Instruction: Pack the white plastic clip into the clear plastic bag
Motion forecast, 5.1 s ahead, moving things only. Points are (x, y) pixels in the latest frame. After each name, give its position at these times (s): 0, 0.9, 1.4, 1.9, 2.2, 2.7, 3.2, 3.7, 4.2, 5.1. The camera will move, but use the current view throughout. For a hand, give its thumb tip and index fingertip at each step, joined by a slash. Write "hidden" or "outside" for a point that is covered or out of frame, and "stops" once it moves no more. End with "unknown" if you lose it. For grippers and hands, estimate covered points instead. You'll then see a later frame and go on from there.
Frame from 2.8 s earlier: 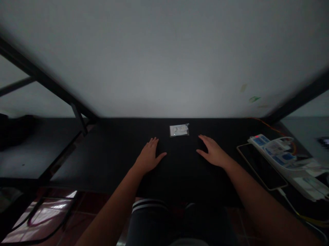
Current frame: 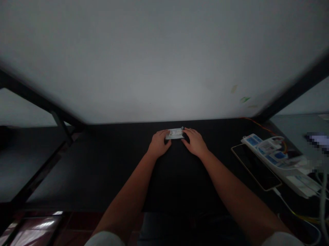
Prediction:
clear plastic bag with white backing: (175, 134) (173, 137) (175, 138) (180, 132) (177, 135) (173, 139) (173, 138) (168, 131) stops
white plastic clip: (175, 133) hidden hidden (180, 132) (178, 134) (175, 139) (175, 139) (195, 123) (180, 133) (178, 135)
left hand: (169, 140)/(171, 132) (172, 134)/(170, 135) (173, 136)/(172, 135) (170, 134)/(171, 132) (168, 132)/(165, 129) (168, 133)/(165, 133) (167, 132)/(163, 132) (159, 128)/(156, 128) (173, 135)/(173, 129) (175, 137)/(173, 132)
right hand: (183, 138)/(181, 130) (180, 136)/(179, 131) (188, 134)/(187, 134) (188, 128)/(187, 130) (184, 136)/(184, 129) (180, 139)/(182, 137) (179, 142)/(180, 140) (202, 123)/(201, 126) (184, 132)/(183, 133) (182, 132)/(182, 132)

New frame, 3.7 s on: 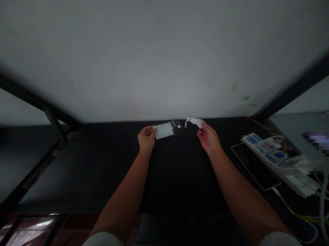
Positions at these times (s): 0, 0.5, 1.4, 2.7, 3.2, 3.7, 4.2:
white plastic clip: (194, 122) (179, 133) (176, 135) (176, 133) (178, 132) (177, 136) (177, 133)
left hand: (158, 127)/(154, 128) (172, 134)/(171, 128) (174, 137)/(171, 131) (174, 136)/(169, 132) (175, 135)/(172, 131) (173, 132)/(169, 139) (176, 134)/(172, 132)
right hand: (201, 122)/(200, 125) (183, 131)/(182, 132) (181, 132)/(181, 131) (182, 134)/(180, 131) (183, 133)/(181, 129) (182, 131)/(185, 140) (181, 132)/(181, 133)

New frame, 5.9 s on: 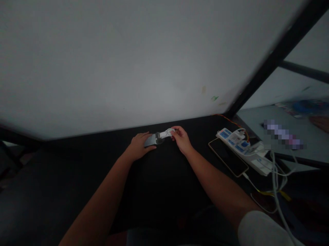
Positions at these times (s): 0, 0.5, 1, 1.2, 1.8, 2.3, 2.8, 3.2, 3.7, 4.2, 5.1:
clear plastic bag with white backing: (152, 140) (150, 137) (159, 141) (161, 141) (159, 139) (158, 140) (159, 140) (159, 135) stops
white plastic clip: (167, 133) (169, 131) (163, 139) (162, 140) hidden hidden hidden (159, 135) stops
left hand: (155, 147)/(153, 135) (153, 143)/(148, 133) (163, 147)/(160, 136) (157, 146)/(158, 136) (159, 142)/(155, 140) (158, 140)/(154, 138) (159, 141)/(155, 139) (156, 139)/(156, 133) (153, 142)/(155, 133) (143, 167)/(136, 152) (141, 168)/(135, 155)
right hand: (169, 130)/(170, 129) (172, 129)/(174, 128) (162, 139)/(161, 137) (164, 137)/(166, 135) (168, 131)/(168, 132) (165, 138)/(164, 133) (165, 136)/(166, 134) (169, 134)/(164, 131) (173, 138)/(167, 129) (180, 155)/(183, 140) (184, 155)/(184, 143)

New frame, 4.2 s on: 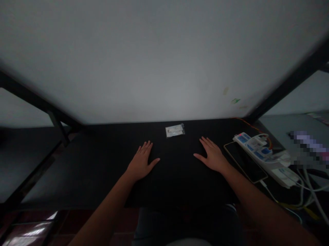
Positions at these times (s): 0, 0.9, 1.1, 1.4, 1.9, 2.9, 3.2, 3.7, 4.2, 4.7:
left hand: (159, 158)/(153, 143) (157, 158)/(152, 146) (157, 158)/(152, 146) (162, 151)/(157, 139) (174, 139)/(171, 126) (174, 129)/(172, 138) (173, 128)/(170, 138) (174, 131)/(175, 131) (173, 130)/(172, 129) (171, 130)/(170, 132)
right hand: (194, 152)/(197, 139) (198, 153)/(199, 141) (197, 154)/(200, 139) (193, 149)/(196, 133) (180, 139)/(181, 128) (184, 130)/(183, 130) (189, 127)/(187, 131) (187, 127)/(185, 129) (184, 133)/(183, 129) (180, 138)/(180, 136)

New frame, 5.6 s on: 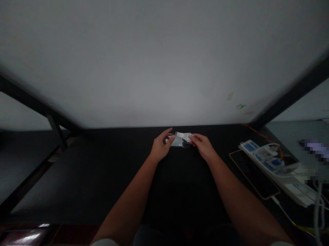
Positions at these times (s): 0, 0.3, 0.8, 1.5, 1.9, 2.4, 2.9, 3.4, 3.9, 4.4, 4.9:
white plastic clip: (184, 137) (181, 138) (180, 136) (181, 139) (183, 136) (187, 136) (196, 133) (184, 140) (181, 140) hidden hidden
left hand: (174, 136)/(172, 129) (176, 139)/(175, 134) (176, 139)/(174, 135) (174, 136)/(173, 144) (176, 139)/(175, 135) (178, 146)/(175, 133) (176, 145)/(172, 131) (181, 146)/(177, 134) (180, 145)/(178, 137) (180, 139)/(177, 137) (179, 140)/(177, 138)
right hand: (188, 136)/(187, 136) (185, 137)/(184, 136) (187, 136)/(186, 135) (185, 136)/(186, 142) (188, 137)/(186, 133) (190, 134)/(189, 131) (201, 129)/(199, 128) (187, 135)/(190, 137) (184, 137)/(190, 139) (191, 133)/(190, 134) (187, 136)/(186, 139)

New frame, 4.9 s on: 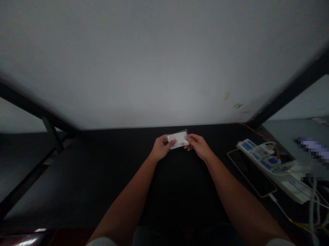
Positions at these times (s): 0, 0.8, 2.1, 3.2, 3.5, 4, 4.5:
left hand: (178, 140)/(175, 138) (172, 143)/(173, 137) (153, 182)/(148, 163) (175, 142)/(174, 135) (175, 141)/(176, 138) (176, 137)/(174, 145) (175, 138)/(173, 146)
right hand: (185, 136)/(184, 139) (189, 141)/(181, 135) (206, 177)/(208, 160) (184, 142)/(183, 134) (185, 138)/(184, 131) (187, 136)/(184, 137) (188, 136)/(188, 140)

